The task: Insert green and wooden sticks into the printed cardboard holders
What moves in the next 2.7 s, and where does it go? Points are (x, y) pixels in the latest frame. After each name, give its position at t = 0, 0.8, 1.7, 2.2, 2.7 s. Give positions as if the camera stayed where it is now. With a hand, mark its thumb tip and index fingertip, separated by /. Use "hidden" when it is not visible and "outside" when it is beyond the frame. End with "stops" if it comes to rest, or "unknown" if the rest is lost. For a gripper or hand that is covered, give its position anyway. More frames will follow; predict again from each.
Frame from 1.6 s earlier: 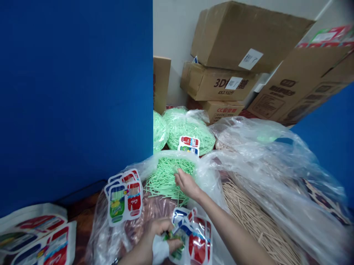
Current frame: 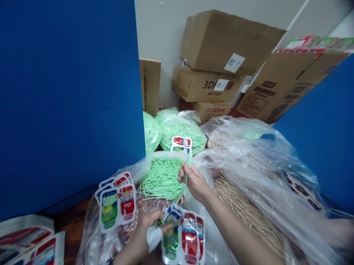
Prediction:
printed soda-can pouch: (171, 215) hidden (169, 202) (171, 198) (165, 202)
bunch of green sticks: (188, 168) (173, 191) (184, 184) (173, 191) (158, 200)
right hand: (185, 165)/(182, 168) (171, 188)/(171, 192) (182, 186)/(174, 186) (184, 181)/(180, 176) (176, 190)/(175, 193)

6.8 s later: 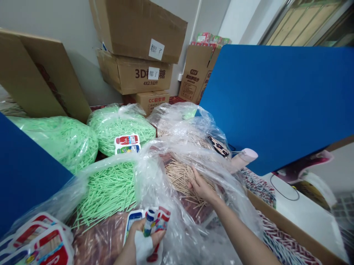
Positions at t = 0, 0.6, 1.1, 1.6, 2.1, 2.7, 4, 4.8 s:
printed soda-can pouch: (155, 222) (160, 219) (159, 213) (158, 206) (150, 213) (125, 248) (115, 256) (119, 255)
bunch of wooden sticks: hidden (194, 179) (196, 170) (181, 183) (158, 203) hidden hidden hidden
right hand: (190, 177)/(191, 167) (193, 176)/(191, 178) (194, 172)/(189, 171) (177, 186)/(168, 188) (151, 212)/(152, 199) (121, 205)/(114, 202) (107, 191)/(107, 196) (111, 207)/(109, 208)

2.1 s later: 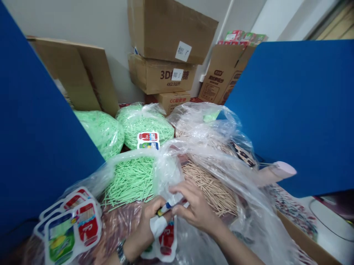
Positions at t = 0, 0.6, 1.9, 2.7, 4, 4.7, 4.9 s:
printed soda-can pouch: (170, 206) (140, 233) (130, 240) (132, 241) (118, 195) (113, 203) (114, 195)
bunch of green sticks: hidden hidden hidden (126, 189) (117, 185) (111, 196) (110, 198)
left hand: (171, 211)/(165, 218) (140, 246)/(127, 254) (133, 255)/(119, 264) (133, 262)/outside (126, 213)/(126, 217) (120, 205)/(121, 209) (119, 207)/(119, 211)
right hand: (173, 205)/(173, 194) (144, 193)/(138, 189) (130, 179)/(130, 184) (132, 194)/(130, 195) (131, 178)/(123, 185) (115, 200)/(106, 179) (132, 175)/(131, 159)

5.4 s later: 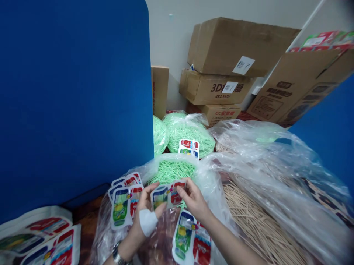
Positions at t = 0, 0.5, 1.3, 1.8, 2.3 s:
printed soda-can pouch: (168, 196) (136, 216) (140, 201) stops
printed soda-can pouch: (193, 240) (192, 242) (209, 233) (214, 233) (218, 233)
bunch of green sticks: (160, 196) (128, 212) (128, 201) hidden hidden
left hand: (163, 201)/(158, 194) (136, 216)/(135, 211) (201, 251)/(193, 212) (208, 238)/(201, 243) (216, 243)/(208, 223)
right hand: (179, 187)/(180, 187) (197, 226)/(195, 217) (212, 221)/(210, 228) (216, 226)/(217, 234) (219, 226)/(219, 232)

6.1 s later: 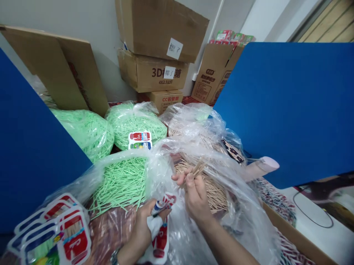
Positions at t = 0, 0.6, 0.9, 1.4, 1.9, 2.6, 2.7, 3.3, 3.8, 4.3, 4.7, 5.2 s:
printed soda-can pouch: (164, 205) (159, 199) (151, 197) (137, 204) (139, 208) (128, 229) (121, 235) (141, 241) stops
bunch of wooden sticks: (194, 173) (168, 190) (158, 191) (144, 199) hidden hidden hidden hidden hidden hidden hidden hidden
left hand: (167, 209)/(163, 216) (160, 202)/(158, 209) (154, 201)/(149, 209) (142, 207)/(136, 217) (146, 212)/(141, 219) (131, 239)/(128, 248) (126, 244)/(116, 256) outside (138, 263)/outside (140, 264)/outside (130, 251)/(134, 242) (131, 256)/(136, 244)
right hand: (190, 175)/(184, 175) (173, 192)/(172, 171) (175, 183)/(171, 173) (165, 189)/(163, 180) (152, 200)/(145, 199) (120, 238)/(131, 233) (124, 226)/(123, 228) (140, 196)/(137, 195) (137, 193)/(136, 195) (137, 190)/(136, 192) (139, 183)/(136, 185) (138, 183)/(138, 184)

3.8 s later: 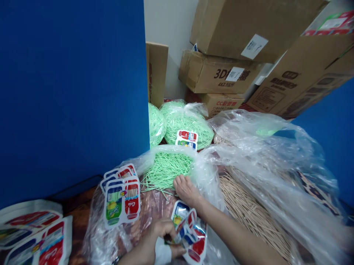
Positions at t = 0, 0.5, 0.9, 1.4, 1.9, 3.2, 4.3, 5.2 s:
printed soda-can pouch: (186, 229) (188, 232) (186, 229) (185, 230) (185, 232) (180, 219) (172, 193) (168, 187)
bunch of green sticks: hidden hidden hidden (183, 172) (179, 178) (179, 171) (189, 182) (165, 190)
left hand: (184, 250)/(170, 249) (187, 253)/(171, 252) (178, 236)/(180, 230) (178, 241)/(181, 232) (181, 247)/(173, 247) (178, 240)/(168, 240) (168, 203)/(166, 210) (168, 196)/(166, 193)
right hand: (178, 186)/(177, 186) (179, 183)/(177, 184) (183, 177)/(181, 178) (181, 177)/(180, 177) (181, 181)/(179, 180) (176, 171)/(175, 174) (189, 181)/(178, 186) (180, 176)/(176, 166)

